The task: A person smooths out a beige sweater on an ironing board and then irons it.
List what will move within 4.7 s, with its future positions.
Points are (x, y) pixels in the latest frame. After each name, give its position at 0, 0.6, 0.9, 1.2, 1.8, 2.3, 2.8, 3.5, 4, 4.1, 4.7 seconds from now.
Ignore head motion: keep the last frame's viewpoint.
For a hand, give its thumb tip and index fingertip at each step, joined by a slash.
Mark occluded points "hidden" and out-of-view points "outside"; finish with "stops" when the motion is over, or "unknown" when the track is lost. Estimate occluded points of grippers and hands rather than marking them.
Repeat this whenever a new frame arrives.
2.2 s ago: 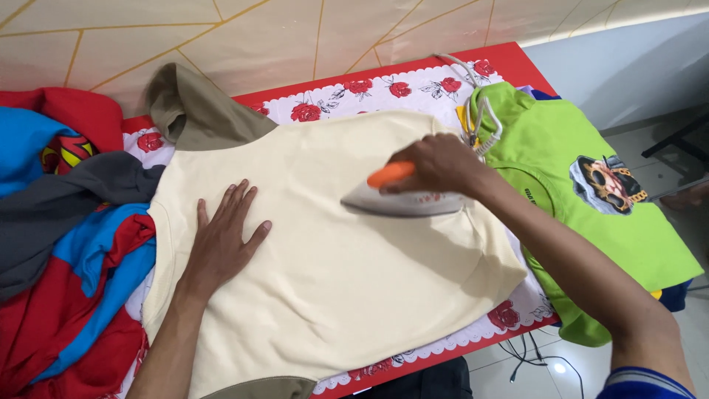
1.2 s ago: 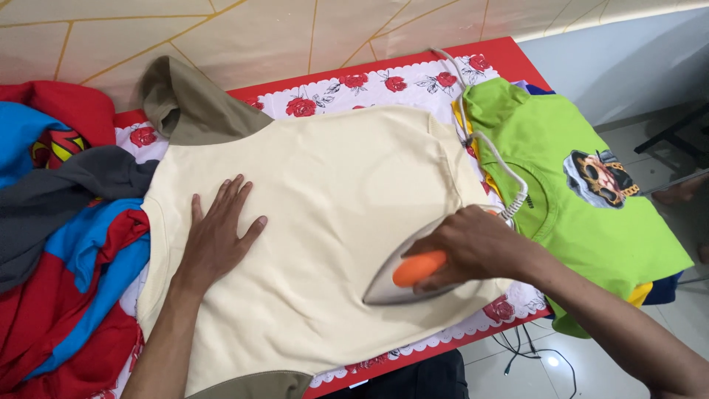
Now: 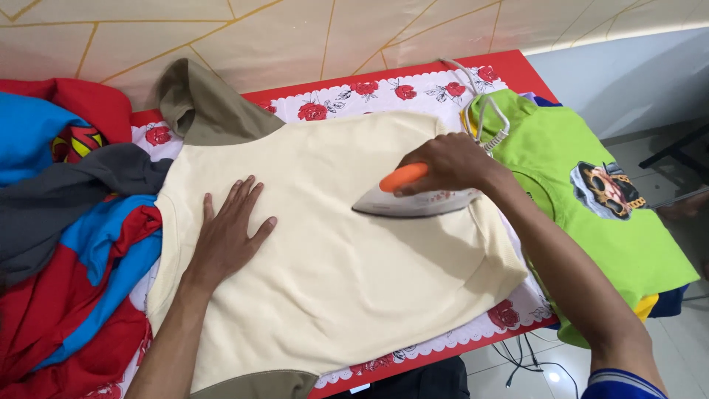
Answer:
white iron with orange handle: (418, 191) (425, 248) (439, 293) (419, 224) (451, 315) (397, 248) (372, 144) (349, 135) (327, 137) (325, 134) (363, 258)
right hand: (391, 183)/(398, 167) (408, 253)/(405, 231) (425, 322)/(419, 288) (400, 227)/(406, 205) (439, 351)/(427, 312) (380, 256)/(379, 229) (343, 128)/(363, 116) (321, 119)/(341, 108) (299, 128)/(317, 114) (297, 125)/(314, 111) (354, 276)/(347, 248)

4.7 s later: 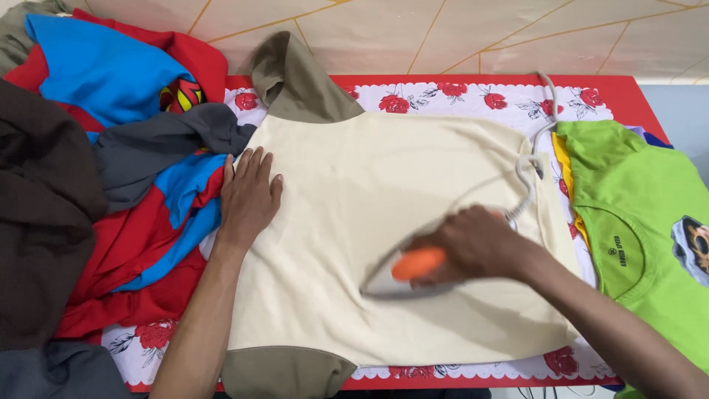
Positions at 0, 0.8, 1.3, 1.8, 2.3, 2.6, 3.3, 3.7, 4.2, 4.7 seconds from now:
white iron with orange handle: (425, 265) (460, 158) (532, 164) (480, 155) (406, 145) (401, 192) (416, 297) (395, 180) (380, 149) (394, 148)
right hand: (415, 281)/(409, 251) (436, 134)/(454, 126) (509, 122)/(547, 128) (461, 126)/(482, 126) (376, 134)/(395, 124) (374, 190)/(387, 175) (406, 318)/(404, 287) (363, 172)/(379, 157) (354, 143)/(370, 130) (371, 116)/(396, 105)

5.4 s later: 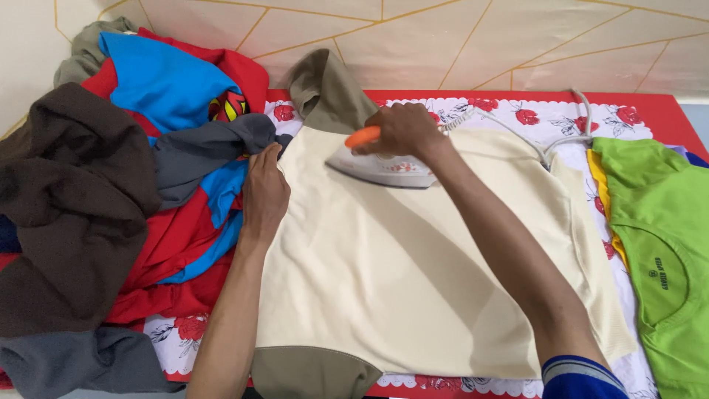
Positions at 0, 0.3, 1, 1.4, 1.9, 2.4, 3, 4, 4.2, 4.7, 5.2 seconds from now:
white iron with orange handle: (382, 160) (368, 160) (342, 152) (342, 152) (356, 172) (380, 238) (348, 160) (350, 148) (350, 154) (377, 231) (417, 309)
left hand: (274, 169)/(283, 149) (270, 167)/(278, 147) (275, 170)/(276, 146) (277, 172)/(276, 147) (277, 172)/(276, 149) (276, 173)/(279, 154) (280, 167)/(280, 155) (272, 167)/(277, 154) (270, 168)/(282, 159) stops
right hand: (356, 156)/(368, 138) (341, 156)/(352, 138) (314, 148)/(328, 130) (315, 153)/(327, 136) (333, 179)/(344, 164) (365, 256)/(367, 236) (319, 152)/(337, 136) (319, 137)/(353, 125) (320, 146)/(352, 138) (355, 236)/(362, 216) (401, 346)/(394, 314)

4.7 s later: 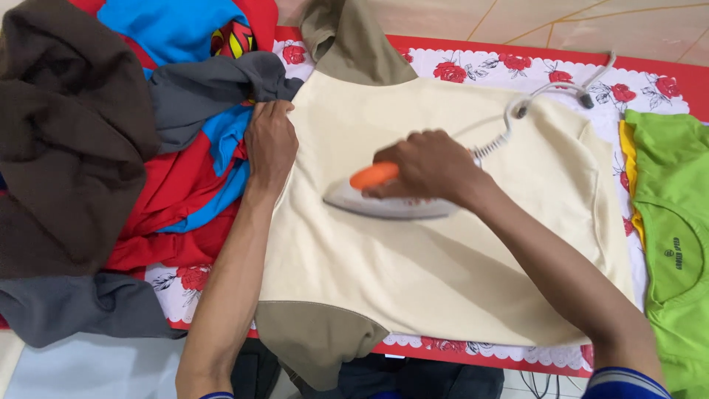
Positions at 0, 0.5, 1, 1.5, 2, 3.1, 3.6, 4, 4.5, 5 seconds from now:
white iron with orange handle: (392, 191) (429, 273) (432, 157) (462, 278) (498, 152) (435, 239) (378, 240) (346, 225) (325, 240) (311, 239)
left hand: (283, 116)/(292, 111) (284, 115)/(293, 110) (282, 115)/(292, 110) (282, 115)/(292, 110) (283, 114)/(293, 110) (287, 195)/(281, 152) (255, 235)/(241, 211) (254, 235)/(241, 215) (242, 232)/(240, 217) (215, 226)/(233, 214)
right hand: (369, 194)/(376, 173) (412, 308)/(404, 276) (403, 150)/(420, 133) (452, 291)/(454, 259) (466, 136)/(486, 122) (413, 245)/(423, 225) (360, 252)/(364, 224) (318, 231)/(335, 207) (296, 249)/(312, 222) (285, 254)/(297, 223)

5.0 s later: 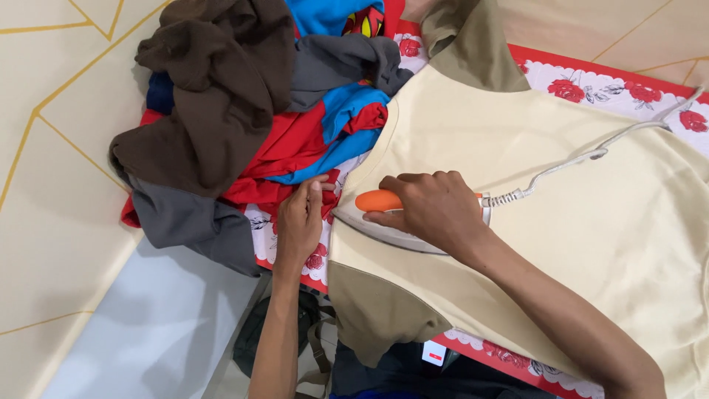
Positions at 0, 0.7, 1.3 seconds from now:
white iron with orange handle: (399, 217) (405, 210) (436, 188)
left hand: (316, 185)/(330, 179) (307, 187)/(328, 179) (331, 193)/(333, 177)
right hand: (374, 224)/(388, 200) (383, 208)/(399, 187) (411, 181)/(428, 164)

